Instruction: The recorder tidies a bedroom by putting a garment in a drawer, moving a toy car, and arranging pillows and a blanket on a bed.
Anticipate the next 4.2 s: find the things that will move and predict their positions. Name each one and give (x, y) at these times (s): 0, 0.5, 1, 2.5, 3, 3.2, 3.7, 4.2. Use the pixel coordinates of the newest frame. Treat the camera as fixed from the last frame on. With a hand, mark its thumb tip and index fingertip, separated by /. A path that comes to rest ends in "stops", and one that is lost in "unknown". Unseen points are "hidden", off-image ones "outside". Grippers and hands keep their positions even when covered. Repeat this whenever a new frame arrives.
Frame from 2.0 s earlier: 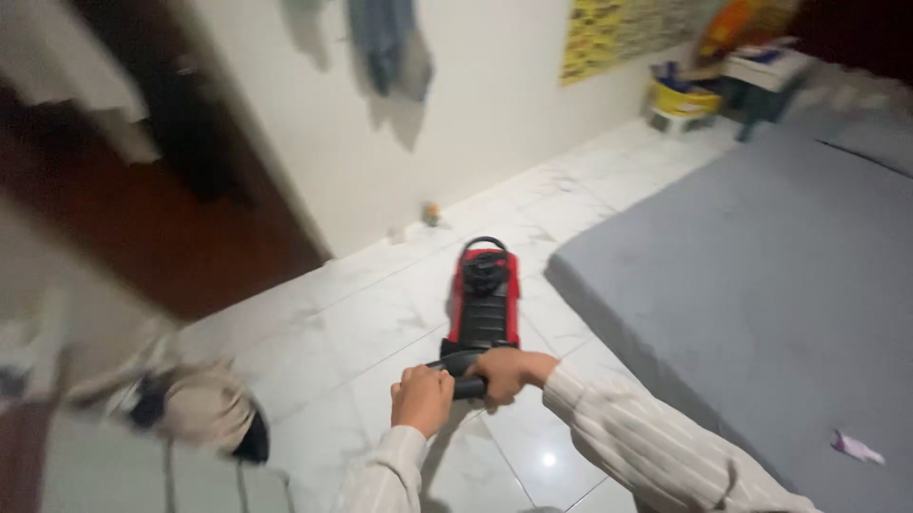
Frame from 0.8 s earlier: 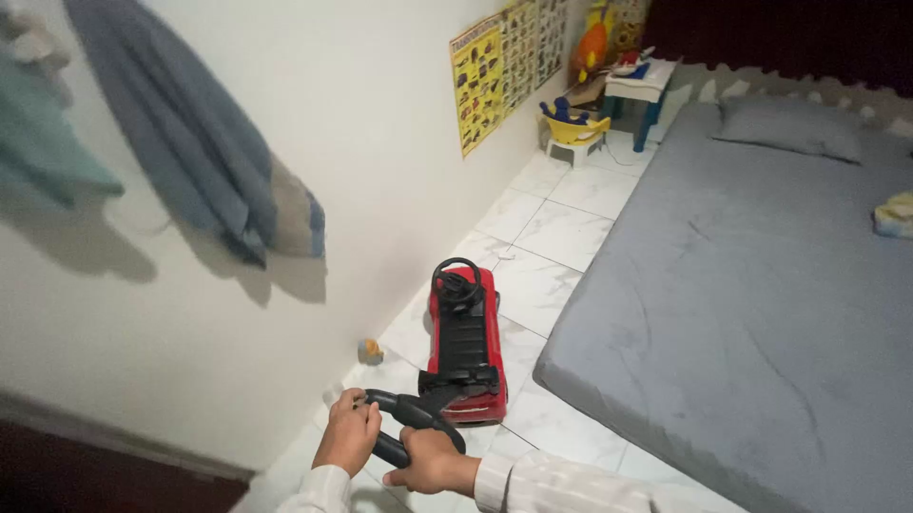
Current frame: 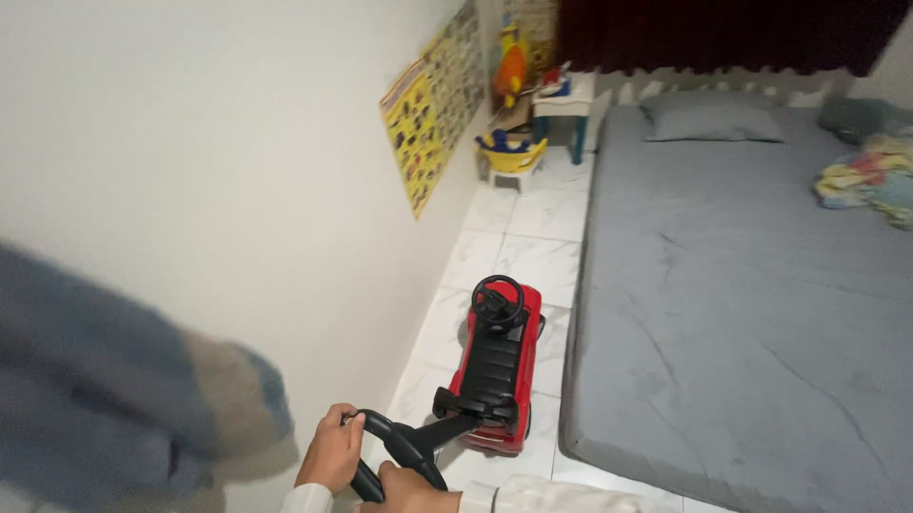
red ride-on toy car: (494, 363) (537, 292) (542, 236) (564, 138) (577, 133) (580, 128) (580, 142) (574, 113)
left hand: (360, 413)/(357, 432) (471, 308)/(453, 319) (526, 264)/(505, 260) (566, 136)/(559, 131) (580, 123)/(574, 120) (583, 115)/(575, 115) (567, 109)/(561, 105) (515, 121)/(507, 107)
right hand: (362, 511)/(388, 490) (476, 357)/(475, 349) (535, 272)/(535, 267) (568, 138)/(569, 130) (579, 127)/(586, 121) (580, 113)/(586, 115) (575, 103)/(585, 103) (540, 103)/(546, 98)

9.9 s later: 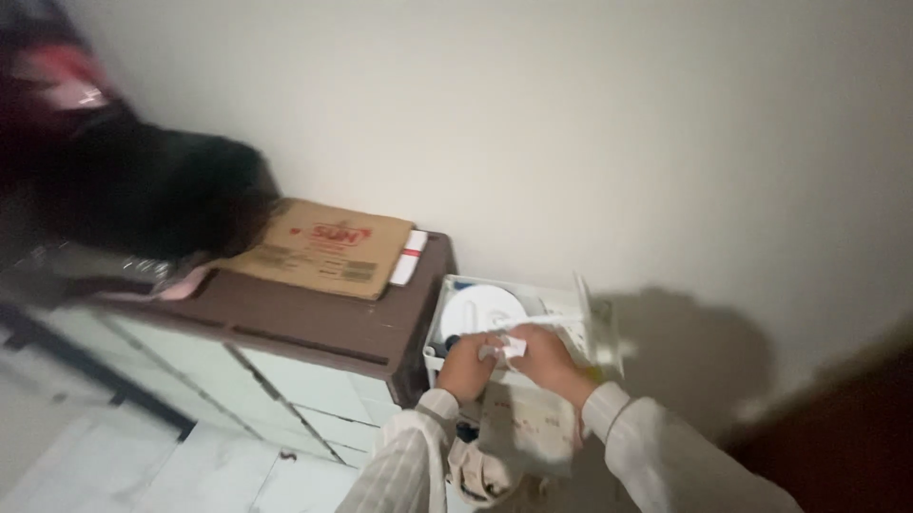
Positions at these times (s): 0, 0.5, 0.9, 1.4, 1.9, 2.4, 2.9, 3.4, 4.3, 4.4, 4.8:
white charger plug: (509, 346) (495, 328) hidden hidden hidden hidden hidden hidden hidden hidden hidden
left hand: (493, 356)/(498, 341) (472, 332)/(473, 327) (464, 347)/(464, 338) (402, 384)/(403, 374) outside outside unknown
right hand: (511, 362)/(512, 335) (497, 347)/(505, 327) (481, 331)/(493, 319) (421, 356)/(434, 338) outside/(232, 498) outside outside outside outside outside outside

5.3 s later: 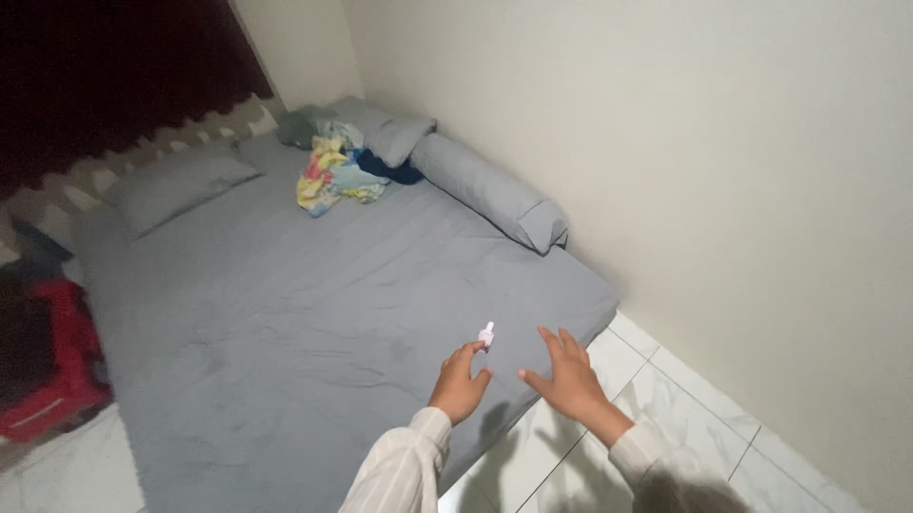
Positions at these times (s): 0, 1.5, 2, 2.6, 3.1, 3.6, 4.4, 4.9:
small white and purple bottle: (486, 336) (500, 345) (524, 370) (555, 279) (663, 312) outside hidden hidden
left hand: (491, 373)/(483, 346) (490, 354)/(485, 342) (495, 351)/(487, 345) (542, 298)/(540, 281) (637, 324)/(645, 297) outside unknown
right hand: (522, 377)/(545, 329) (492, 362)/(492, 345) (514, 374)/(512, 367) (553, 289)/(563, 236) (660, 322)/(714, 251) outside unknown

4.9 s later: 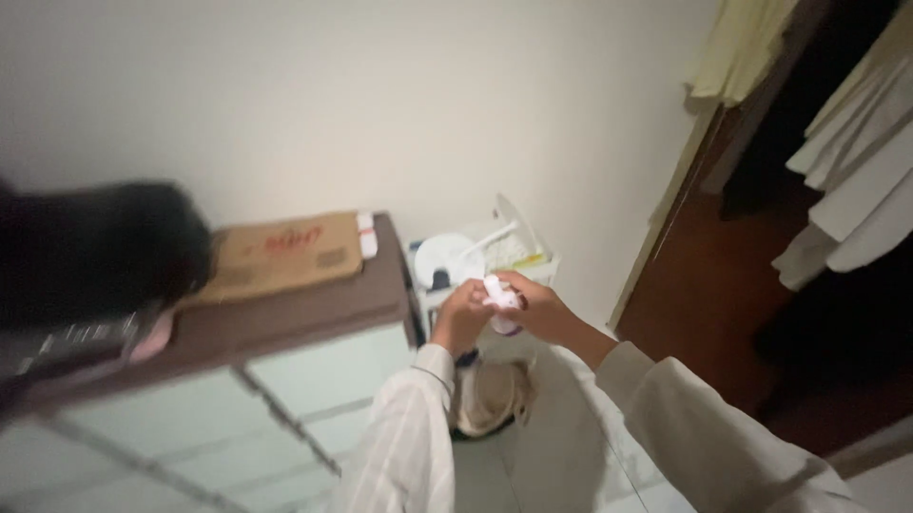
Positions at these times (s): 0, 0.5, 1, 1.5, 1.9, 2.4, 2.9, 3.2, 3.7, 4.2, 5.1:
small white and purple bottle: (501, 302) (496, 233) (483, 252) (471, 254) (469, 252) (486, 242) hidden hidden hidden hidden hidden
left hand: (493, 302)/(490, 290) (495, 234)/(483, 233) (460, 268)/(454, 261) (455, 275)/(439, 278) (452, 273)/(439, 271) (387, 266)/(375, 267) (207, 457)/(192, 460) outside outside unknown
right hand: (495, 310)/(490, 275) (504, 243)/(486, 217) (484, 264)/(471, 255) (464, 274)/(449, 270) (457, 273)/(447, 264) (410, 239)/(402, 235) (235, 431)/(207, 429) outside unknown

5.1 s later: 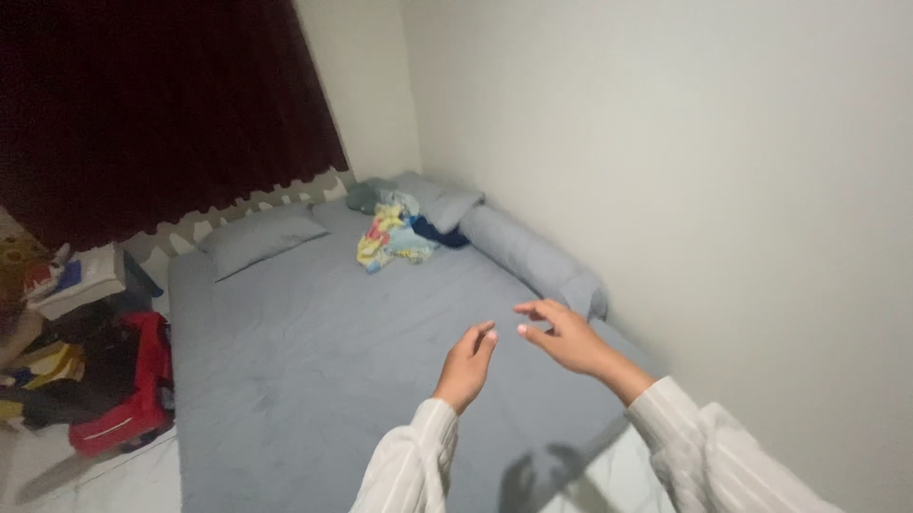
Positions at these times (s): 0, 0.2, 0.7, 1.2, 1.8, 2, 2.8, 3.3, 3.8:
left hand: (492, 335)/(492, 325) (485, 305)/(487, 297) (467, 224)/(467, 220) (450, 152)/(447, 148) (407, 99)/(404, 93) (389, 103)/(387, 97) (423, 81)/(416, 76) (421, 77)/(411, 72) (374, 76)/(366, 70)
right hand: (521, 332)/(516, 311) (514, 303)/(509, 286) (498, 215)/(493, 202) (489, 155)/(487, 140) (457, 101)/(459, 91) (437, 96)/(439, 87) (444, 77)/(442, 68) (438, 72)/(434, 65) (387, 73)/(383, 64)

